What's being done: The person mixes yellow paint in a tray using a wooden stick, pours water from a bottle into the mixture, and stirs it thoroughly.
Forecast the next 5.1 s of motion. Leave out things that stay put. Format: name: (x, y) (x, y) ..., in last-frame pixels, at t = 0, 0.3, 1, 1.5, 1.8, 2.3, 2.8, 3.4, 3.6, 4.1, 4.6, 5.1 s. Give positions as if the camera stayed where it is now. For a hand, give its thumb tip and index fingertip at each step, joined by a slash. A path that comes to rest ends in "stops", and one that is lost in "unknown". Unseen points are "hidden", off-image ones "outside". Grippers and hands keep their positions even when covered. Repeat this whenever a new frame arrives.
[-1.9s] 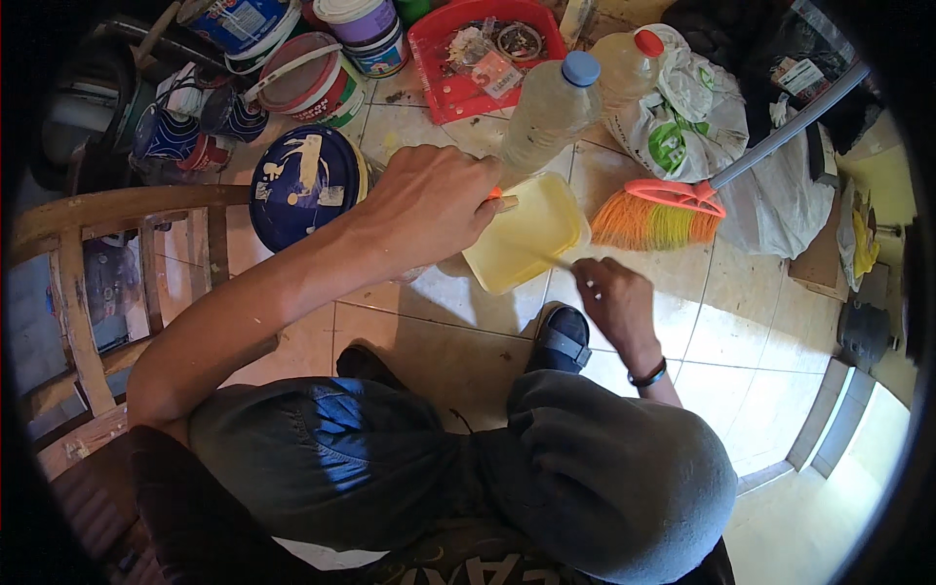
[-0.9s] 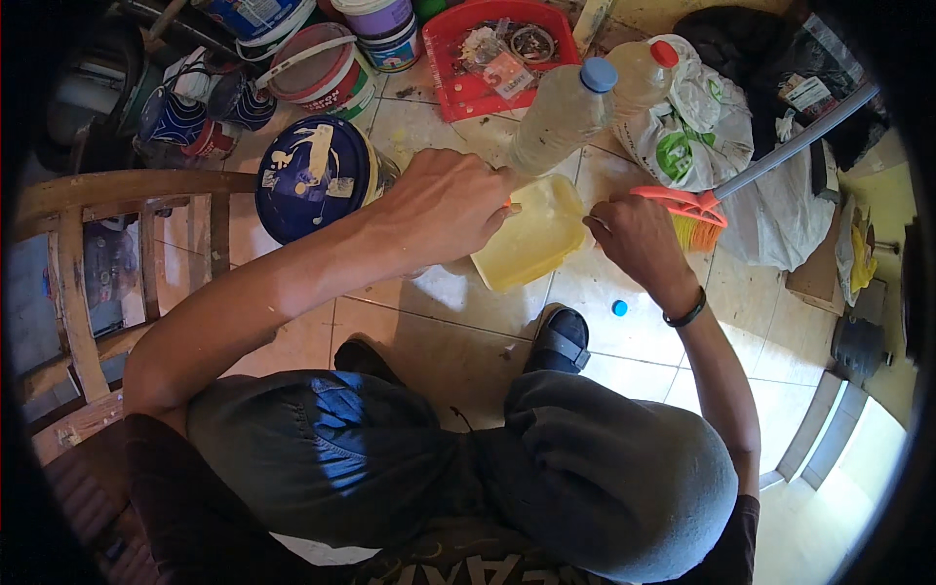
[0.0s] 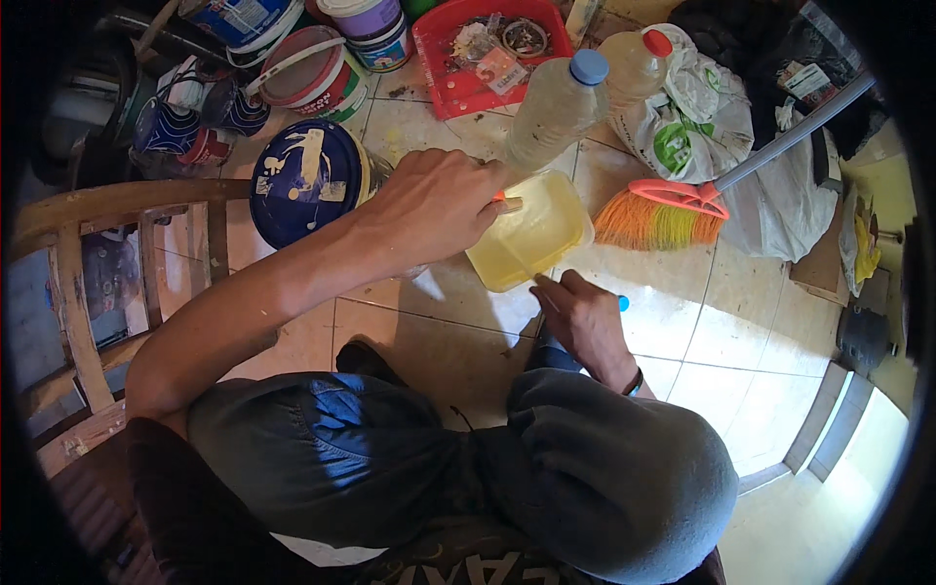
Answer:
wooden stirring stick: (532, 276) (566, 247) (532, 282) (553, 256) (535, 288) (554, 248) (559, 250) (554, 253) (539, 269) (535, 280) (561, 240) (550, 250)
small orange-handled paint roller: (500, 197) (497, 202) (499, 203) (501, 205) (502, 206) (492, 210) (495, 208) (488, 214) (486, 203) (492, 215) stops
left hand: (496, 206)/(480, 188) (494, 211)/(480, 189) (498, 211)/(480, 194) (499, 210)/(488, 191) (501, 212)/(488, 192) (493, 218)/(480, 198) (493, 215)/(486, 189) (484, 223)/(470, 207) (483, 211)/(468, 197) (484, 220)/(473, 206) (480, 221)/(467, 206) (476, 227)/(463, 212)
right hand: (539, 298)/(538, 280) (585, 258)/(586, 252) (550, 298)/(546, 285) (554, 283)/(557, 262) (552, 306)/(549, 293) (557, 271)/(558, 254) (572, 270)/(572, 257) (564, 274)/(562, 266) (555, 285)/(554, 277) (543, 302)/(543, 284) (564, 263)/(566, 243) (569, 269)/(571, 254)

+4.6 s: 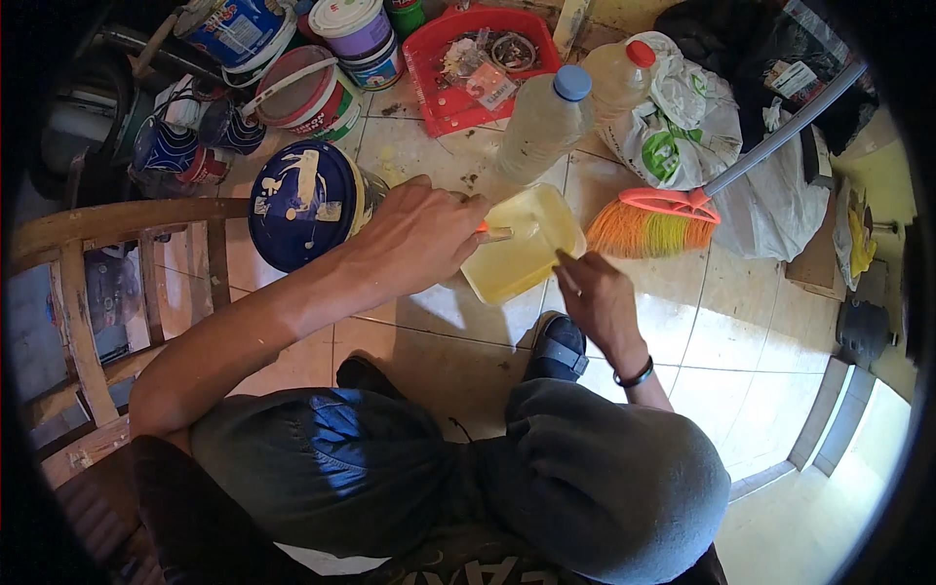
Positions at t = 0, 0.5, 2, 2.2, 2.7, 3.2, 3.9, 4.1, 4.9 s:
wooden stirring stick: (556, 253) (546, 263) (574, 249) (553, 270) (566, 256) (572, 254) (573, 252) (534, 278) (572, 257)
small orange-handled paint roller: (484, 230) (482, 235) (480, 243) (479, 248) (467, 249) (468, 254) (463, 261) (463, 261) (471, 261)
left hand: (476, 237)/(462, 222) (472, 242)/(459, 228) (475, 250)/(461, 238) (475, 253)/(464, 237) (443, 251)/(450, 242) (441, 257)/(449, 248) (427, 274)/(445, 255) (429, 271)/(446, 251) (430, 269)/(459, 253)
right hand: (560, 275)/(561, 256) (565, 281)/(566, 266) (582, 267)/(583, 255) (569, 286)/(569, 272) (572, 272)/(573, 259) (587, 274)/(588, 259) (580, 270)/(582, 255) (551, 290)/(552, 272) (585, 275)/(586, 260)

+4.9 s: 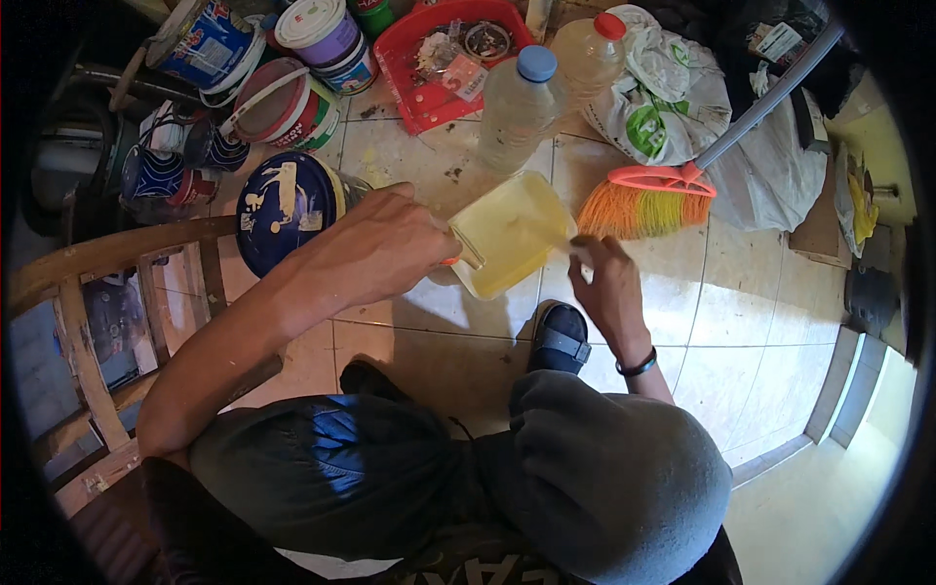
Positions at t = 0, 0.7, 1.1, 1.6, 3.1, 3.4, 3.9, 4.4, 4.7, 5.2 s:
wooden stirring stick: (562, 244) (569, 237) (558, 243) (538, 263) (554, 234) (574, 233) (532, 265) (554, 225) (560, 223) (530, 252)
small orange-handled paint roller: (453, 259) (459, 254) (459, 255) (459, 252) (449, 260) (458, 255) (462, 256) (471, 239) (471, 244) (451, 245)
left hand: (413, 272)/(440, 253) (418, 274)/(447, 256) (415, 273)/(444, 258) (408, 268)/(438, 252) (401, 280)/(433, 257) (408, 277)/(445, 254) (438, 268)/(446, 255) (455, 239)/(456, 230) (437, 253)/(445, 248) (431, 254)/(439, 249)
right hand: (576, 262)/(576, 246) (579, 256)/(580, 240) (563, 258)/(564, 241) (559, 279)/(556, 260) (561, 255)/(566, 238) (580, 247)/(586, 232) (562, 269)/(564, 253) (577, 243)/(580, 232) (578, 246)/(581, 236) (543, 257)/(548, 249)

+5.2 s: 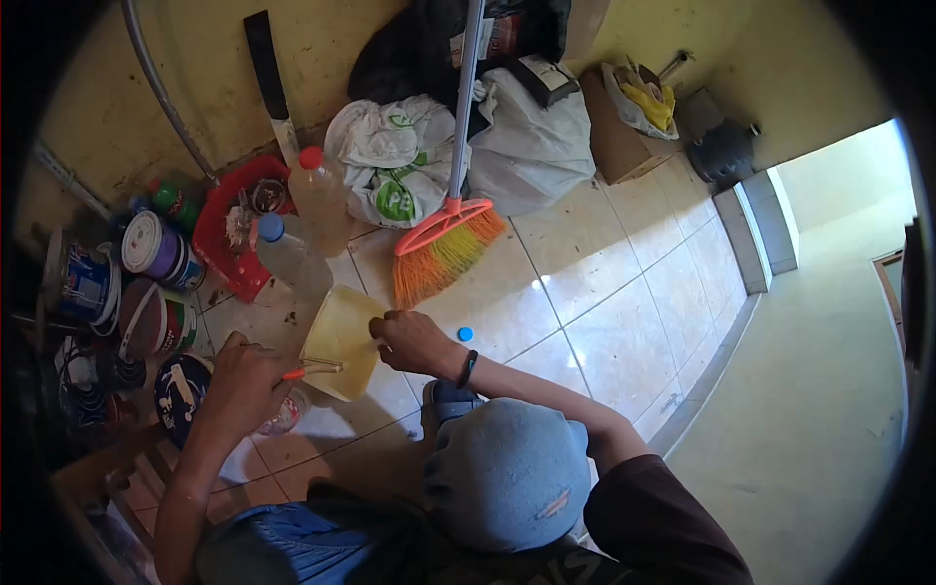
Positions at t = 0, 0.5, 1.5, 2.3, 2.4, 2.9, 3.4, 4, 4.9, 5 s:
wooden stirring stick: (371, 345) (352, 329) (346, 319) hidden hidden hidden hidden hidden (367, 352) (377, 324)
left hand: (289, 386)/(293, 380) (288, 383)/(290, 365) (280, 364)/(279, 346) (274, 370)/(270, 353) (277, 366)/(272, 349) (279, 362)/(273, 346) (275, 359)/(277, 346) (284, 393)/(283, 369) (283, 372)/(282, 365) (289, 371)/(284, 370)
right hand: (383, 343)/(383, 335) (371, 336)/(368, 321) (365, 330)/(360, 313) (365, 339)/(361, 327) (359, 327)/(357, 313) (361, 352)/(357, 338) (371, 327)/(366, 310) (368, 334)/(367, 326) (383, 352)/(377, 339) (393, 327)/(390, 314)

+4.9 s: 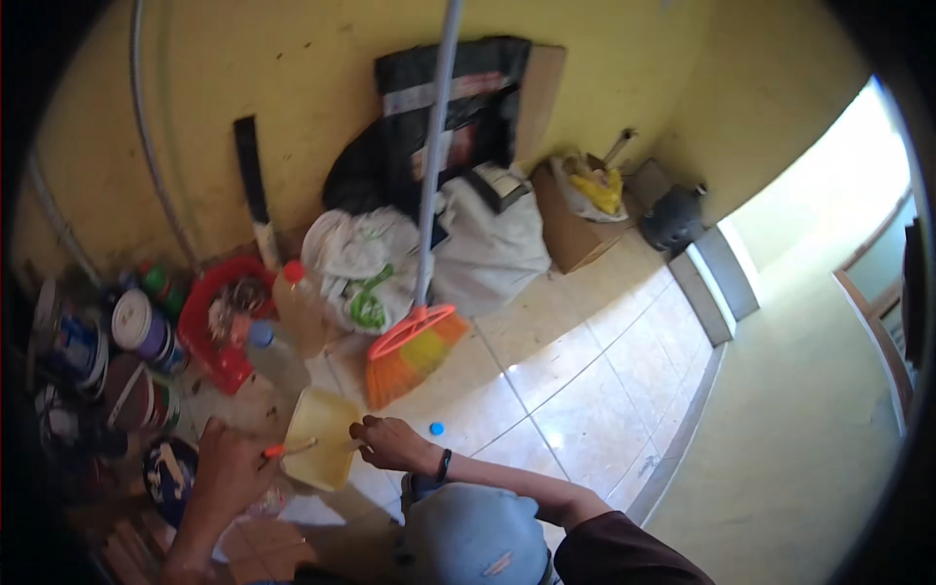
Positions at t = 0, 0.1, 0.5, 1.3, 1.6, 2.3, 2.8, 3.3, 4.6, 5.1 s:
wooden stirring stick: (350, 446) (357, 421) (350, 417) hidden hidden (333, 431) (341, 429) (349, 426) (359, 425) (350, 456)
small orange-handled paint roller: (276, 450) (282, 450) (280, 444) (287, 440) (283, 445) (283, 441) (276, 452) (287, 461) (289, 466) (294, 467)
left hand: (276, 460)/(274, 454) (281, 459)/(276, 459) (279, 456)/(275, 444) (285, 440)/(279, 431) (285, 446)/(279, 437) (284, 454)/(279, 442) (277, 461)/(282, 444) (277, 472)/(279, 464) (263, 475)/(276, 465) (267, 475)/(278, 469)
right hand: (364, 447)/(358, 435) (372, 424)/(370, 412) (364, 417)/(361, 407) (350, 436)/(348, 427) (358, 422)/(357, 412) (352, 435)/(349, 425) (358, 421)/(359, 415) (365, 430)/(362, 415) (372, 421)/(370, 416) (370, 465)/(365, 456)

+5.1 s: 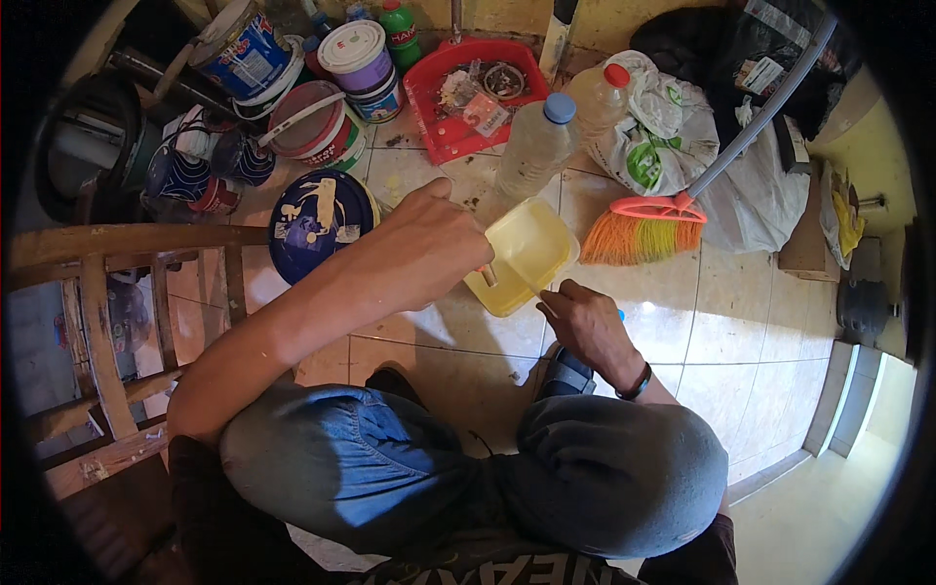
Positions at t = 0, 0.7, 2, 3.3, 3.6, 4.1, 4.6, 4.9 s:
wooden stirring stick: (532, 288) (550, 275) (536, 296) hidden hidden hidden hidden (555, 258)
small orange-handled paint roller: (483, 269) (485, 274) (485, 275) (471, 270) (466, 267) (459, 264) (467, 268) (478, 259)
right hand: (546, 310)/(547, 298) (560, 281)/(572, 287) (549, 300)/(556, 301) (543, 293)/(543, 274) (537, 282)/(540, 263) (540, 283)/(543, 264) (534, 292)/(534, 269) (566, 272)/(571, 274)

